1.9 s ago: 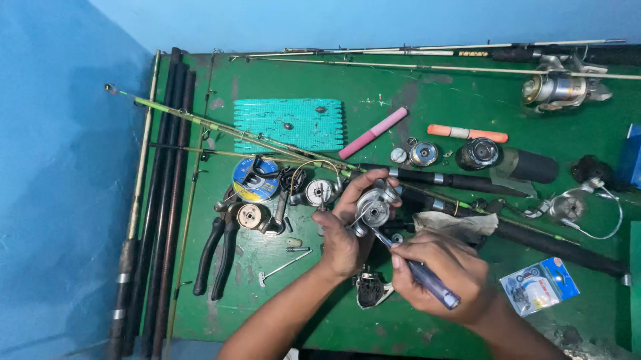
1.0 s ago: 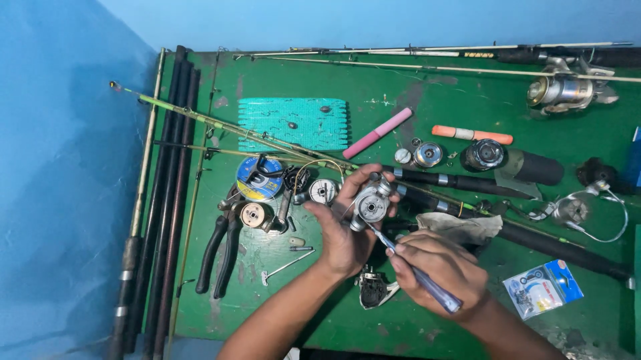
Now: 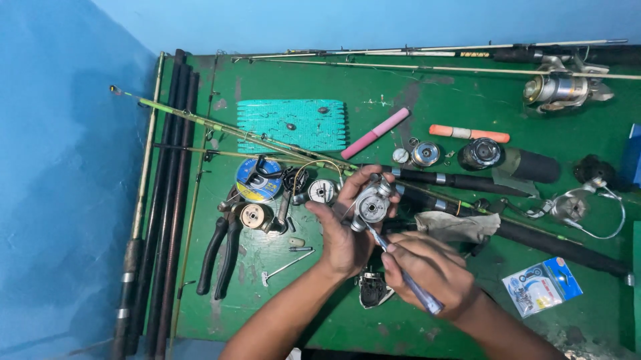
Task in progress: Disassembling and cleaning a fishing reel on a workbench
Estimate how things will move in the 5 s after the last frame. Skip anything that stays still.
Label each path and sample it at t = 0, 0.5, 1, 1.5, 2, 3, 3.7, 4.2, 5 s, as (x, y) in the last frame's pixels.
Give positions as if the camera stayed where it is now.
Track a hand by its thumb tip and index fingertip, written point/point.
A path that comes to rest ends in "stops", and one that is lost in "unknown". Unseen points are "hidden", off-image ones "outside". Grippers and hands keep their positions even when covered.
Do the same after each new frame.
blue-handled screwdriver: (403, 271) (408, 270) (407, 271) (409, 267) (406, 268) (414, 266) (420, 266) (405, 269) (426, 259)
left hand: (309, 205)/(380, 171) (307, 207)/(377, 169) (308, 208)/(380, 172) (308, 207)/(378, 170) (314, 203)/(388, 174) (320, 200)/(391, 176) (316, 202)/(388, 174) (315, 201)/(389, 176) (302, 195)/(374, 165)
right hand: (386, 260)/(391, 249) (391, 260)/(395, 249) (388, 257)/(395, 251) (390, 262)/(396, 248) (389, 264)/(390, 249) (394, 257)/(399, 250) (399, 257)/(405, 252) (390, 261)/(393, 254) (411, 254)/(413, 242)

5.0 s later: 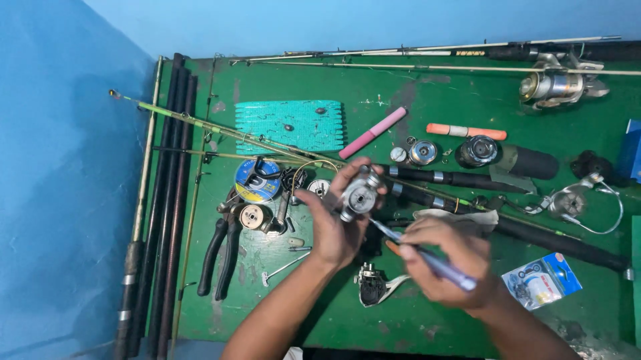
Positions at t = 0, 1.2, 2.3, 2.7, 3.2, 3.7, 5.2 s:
blue-handled screwdriver: (421, 255) (424, 230) hidden hidden hidden hidden hidden
orange toothbrush: (398, 249) (398, 249) (414, 227) (409, 224) (406, 227) (412, 226) (424, 225)
left hand: (298, 193)/(369, 163) (282, 189)/(350, 161) (290, 201)/(348, 161) (283, 203)/(351, 160) (284, 200)/(351, 160) (281, 203)/(352, 160) (340, 187)/(361, 168)
right hand: (406, 250)/(408, 238) (405, 280)/(420, 267) (389, 225)/(386, 218) (381, 222)/(377, 218) (380, 223)/(376, 221) (385, 219)/(384, 220) (412, 222)/(402, 208)

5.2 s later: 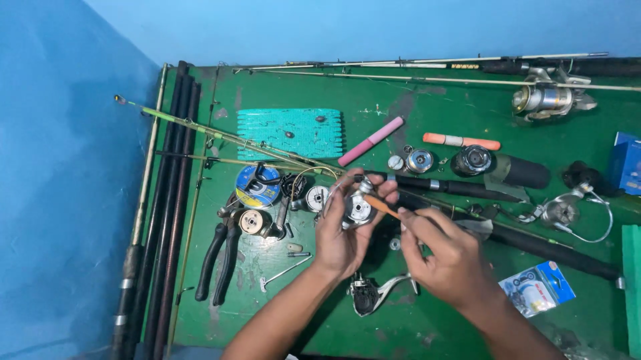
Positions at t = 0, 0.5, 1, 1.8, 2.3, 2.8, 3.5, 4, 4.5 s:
silver fishing reel rotor with bail wire: (359, 207) (353, 205) (361, 207) (363, 206) (362, 209) (358, 209) (354, 203) (358, 207) (341, 192)
orange toothbrush: (421, 228) (421, 226) (420, 229) (433, 233) (451, 231) (434, 231) (411, 240) (413, 240) (394, 268)
left hand: (340, 191)/(360, 174) (329, 192)/(356, 171) (341, 205)/(369, 176) (327, 206)/(370, 176) (308, 209)/(371, 178) (287, 207)/(367, 174) (298, 193)/(358, 171) (300, 205)/(364, 178) (281, 186)/(343, 155)
right hand: (409, 227)/(400, 213) (407, 223)/(400, 216) (402, 226)/(396, 211) (410, 226)/(401, 214) (431, 221)/(427, 220) (418, 230)/(416, 219) (389, 239)/(382, 230) (390, 238)/(385, 235) (373, 276)/(378, 277)

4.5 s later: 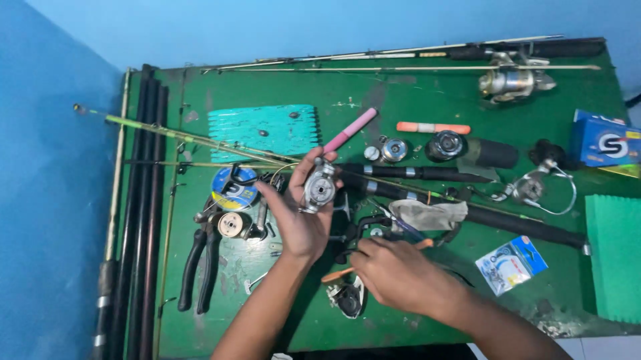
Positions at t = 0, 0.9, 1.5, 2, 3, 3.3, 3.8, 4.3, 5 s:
silver fishing reel rotor with bail wire: (319, 188) (335, 191) (335, 201) (336, 208) stops
orange toothbrush: (378, 260) (373, 277) stops
small dark piece of sandpaper: hidden hidden (365, 231) (360, 226) (345, 233) (345, 233) hidden hidden hidden
left hand: (257, 186)/(319, 150) (302, 171)/(344, 150) (308, 176)/(341, 161) (295, 185)/(340, 174) (303, 193)/(343, 187) (302, 190)/(344, 184) (307, 191)/(348, 186) (308, 187)/(350, 183) (305, 184)/(347, 181)
right hand: (358, 269)/(362, 270) (392, 233)/(384, 230) (364, 239)/(359, 208) (358, 231)/(357, 208) (345, 235)/(350, 238) (344, 240)/(344, 234) (345, 236)/(350, 230) (340, 235)/(339, 232) (341, 230)/(338, 216)

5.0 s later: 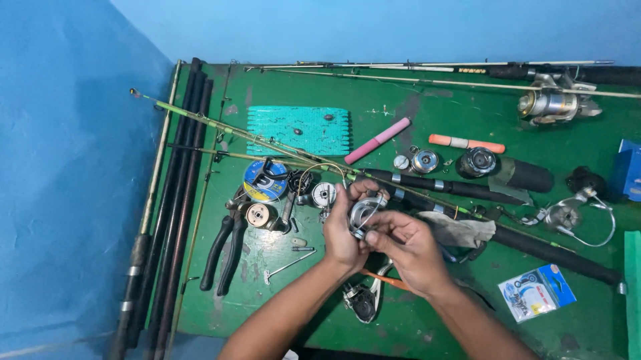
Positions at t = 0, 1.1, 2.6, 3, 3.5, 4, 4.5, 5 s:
left hand: (335, 186)/(375, 188) (332, 188)/(378, 191) (335, 182)/(369, 185) (334, 182)/(368, 185) (334, 185)/(370, 187) (335, 182)/(368, 187) (330, 176)/(363, 177) (351, 173)/(369, 176)
right hand: (365, 234)/(363, 221) (367, 232)/(376, 236) (361, 228)/(369, 236) (362, 235)/(373, 239) (363, 231)/(372, 239) (362, 233)/(371, 239) (386, 218)/(387, 217) (385, 217)/(386, 213)

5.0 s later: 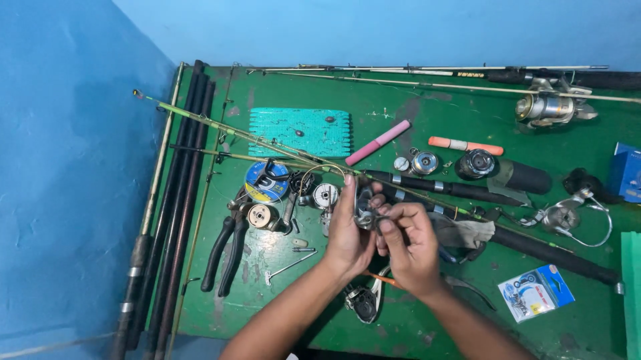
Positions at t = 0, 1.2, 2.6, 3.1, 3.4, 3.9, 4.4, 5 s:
silver fishing reel rotor with bail wire: (365, 210) (368, 216) (368, 211) (370, 214) (373, 214) (374, 221) stops
small dark piece of sandpaper: (381, 221) hidden (395, 209) (396, 203) (404, 202) (401, 209) (410, 210) (412, 212)
left hand: (354, 178)/(372, 180) (357, 189)/(363, 198) (358, 179)/(361, 193) (368, 179)/(380, 199) (404, 208)/(394, 192) (401, 208)/(398, 203) (400, 212)/(397, 206) (405, 218)/(403, 207)
right hand: (387, 221)/(388, 217) (375, 231)/(388, 240) (395, 213)/(395, 193) (396, 209)/(400, 192) (409, 207)/(415, 195) (397, 219)/(403, 200) (417, 201)/(406, 201) (418, 206)/(415, 202)

